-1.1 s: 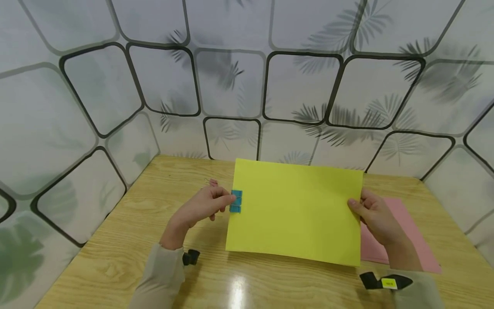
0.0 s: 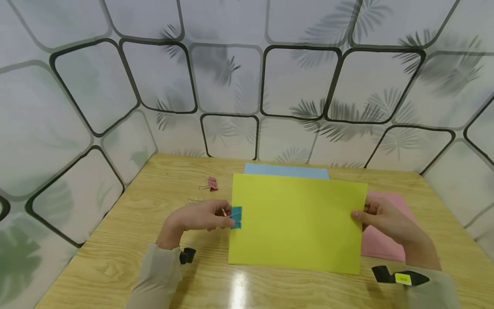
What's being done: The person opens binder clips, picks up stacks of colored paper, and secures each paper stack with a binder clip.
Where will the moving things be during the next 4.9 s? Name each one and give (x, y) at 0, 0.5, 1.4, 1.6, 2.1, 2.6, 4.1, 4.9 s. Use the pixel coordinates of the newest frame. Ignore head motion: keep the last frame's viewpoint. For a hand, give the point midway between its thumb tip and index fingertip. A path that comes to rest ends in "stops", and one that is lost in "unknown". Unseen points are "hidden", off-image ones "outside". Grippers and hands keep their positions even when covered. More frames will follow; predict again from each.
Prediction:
yellow paper stack: (297, 223) (294, 228) (293, 235) (292, 238) (293, 240) (292, 243) (290, 245) (291, 251)
blue binder clip: (235, 217) (235, 217) (233, 224) (233, 227) (232, 230) (233, 229) (232, 229) (232, 238)
left hand: (230, 221) (232, 221) (230, 229) (230, 231) (231, 234) (230, 232) (229, 232) (229, 227)
right hand: (350, 214) (346, 217) (344, 223) (344, 225) (345, 225) (343, 225) (342, 229) (340, 231)

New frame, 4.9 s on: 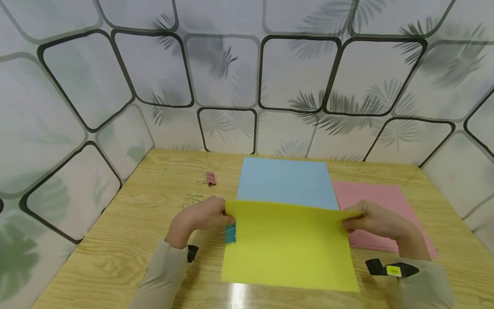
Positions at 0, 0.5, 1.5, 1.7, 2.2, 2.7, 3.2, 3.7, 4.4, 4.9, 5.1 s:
yellow paper stack: (289, 245) (288, 248) (291, 253) (291, 254) (290, 256) (289, 258) (289, 261) (288, 262) (289, 258) stops
blue binder clip: (230, 233) (230, 232) (231, 241) (231, 243) (230, 244) (230, 246) (230, 250) (230, 251) (231, 248) stops
left hand: (227, 223) (228, 221) (238, 213) (237, 215) (238, 215) (235, 217) (233, 216) (237, 219) (238, 214) (234, 210) (235, 210)
right hand: (339, 225) (345, 232) (344, 235) (346, 233) (346, 233) (340, 234) (340, 236) (338, 236) (336, 229) (337, 225) (337, 224)

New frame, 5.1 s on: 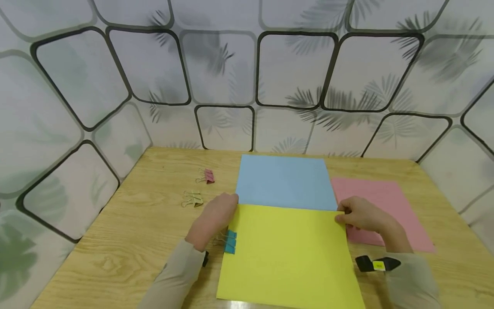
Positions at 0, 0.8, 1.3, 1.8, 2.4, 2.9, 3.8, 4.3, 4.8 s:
left hand: (234, 207) (240, 204) (238, 206) (237, 220) (236, 224) (236, 225) (238, 224) (240, 225) (236, 213)
right hand: (334, 220) (335, 218) (334, 218) (334, 218) (335, 217) (334, 218) (335, 218) (319, 203) (302, 186)

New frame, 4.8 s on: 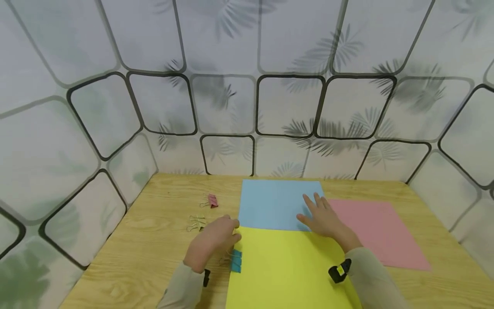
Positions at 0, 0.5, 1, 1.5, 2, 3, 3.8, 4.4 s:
yellow binder clip: (200, 223) (200, 223) (200, 223) (200, 223) (200, 223) (202, 225) (207, 203) (209, 190)
left hand: (240, 232) (233, 232) (226, 230) (212, 222) (194, 217) (193, 222) (196, 204) (202, 194)

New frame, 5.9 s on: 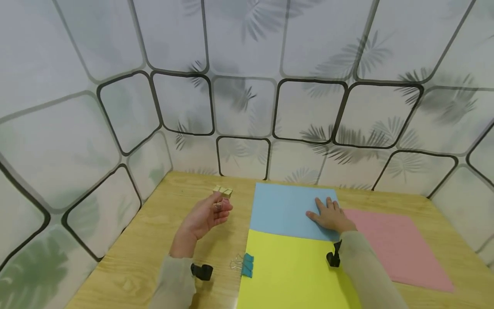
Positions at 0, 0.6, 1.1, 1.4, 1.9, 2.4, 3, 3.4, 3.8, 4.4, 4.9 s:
right hand: (312, 205) (312, 205) (312, 205) (316, 204) (317, 206) (321, 205) (329, 202) (326, 205) (328, 204) (332, 202) (334, 192)

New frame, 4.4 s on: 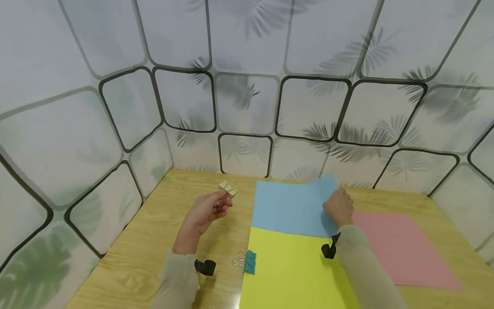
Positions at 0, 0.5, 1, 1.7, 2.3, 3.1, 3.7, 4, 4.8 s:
yellow binder clip: (228, 189) (227, 187) (221, 185) (221, 185) (225, 187) (227, 186) (234, 191) (237, 194) (242, 197)
blue paper stack: (296, 208) (297, 204) (297, 201) (305, 197) (313, 196) (315, 196) (315, 196) (315, 198) (314, 201)
right hand: (334, 200) (336, 190) (337, 186) (350, 188) (360, 198) stops

